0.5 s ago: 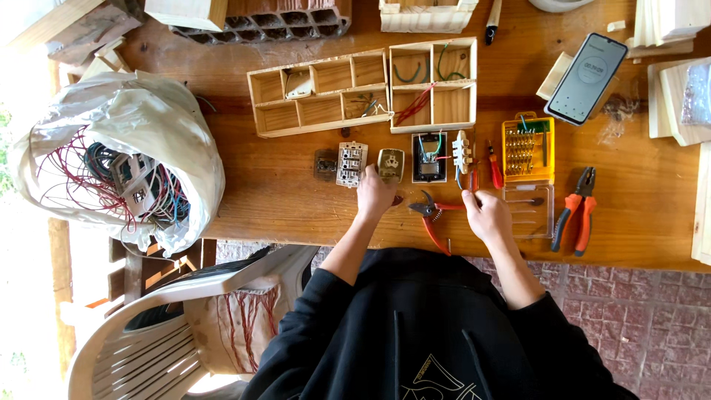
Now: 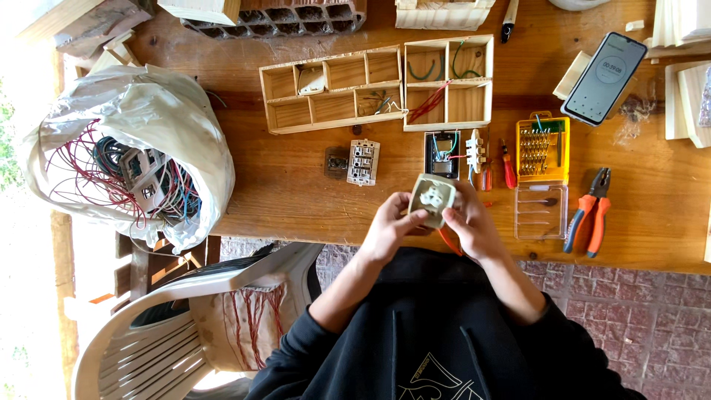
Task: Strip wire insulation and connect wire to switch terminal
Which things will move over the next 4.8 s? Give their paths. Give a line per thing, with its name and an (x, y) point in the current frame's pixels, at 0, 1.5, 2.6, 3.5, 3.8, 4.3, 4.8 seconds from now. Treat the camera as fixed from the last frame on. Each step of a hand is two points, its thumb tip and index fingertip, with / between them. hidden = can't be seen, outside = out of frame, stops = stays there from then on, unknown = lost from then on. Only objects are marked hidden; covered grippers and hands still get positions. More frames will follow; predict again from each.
beige electrical socket box: (432, 200) (477, 20) (447, 256) (441, 256) (440, 256) (439, 248) (438, 237)
left hand: (426, 213)/(420, 203) (519, 361)/(502, 348) (413, 271)/(419, 211) (407, 269)/(415, 215) (409, 270)/(414, 216) (407, 278)/(406, 213) (413, 268)/(408, 221)
right hand: (438, 207)/(437, 187) (483, 20)/(468, 24) (472, 292)/(456, 229) (471, 295)/(462, 244) (463, 297)/(459, 246) (455, 266)/(447, 235) (455, 261)/(447, 208)

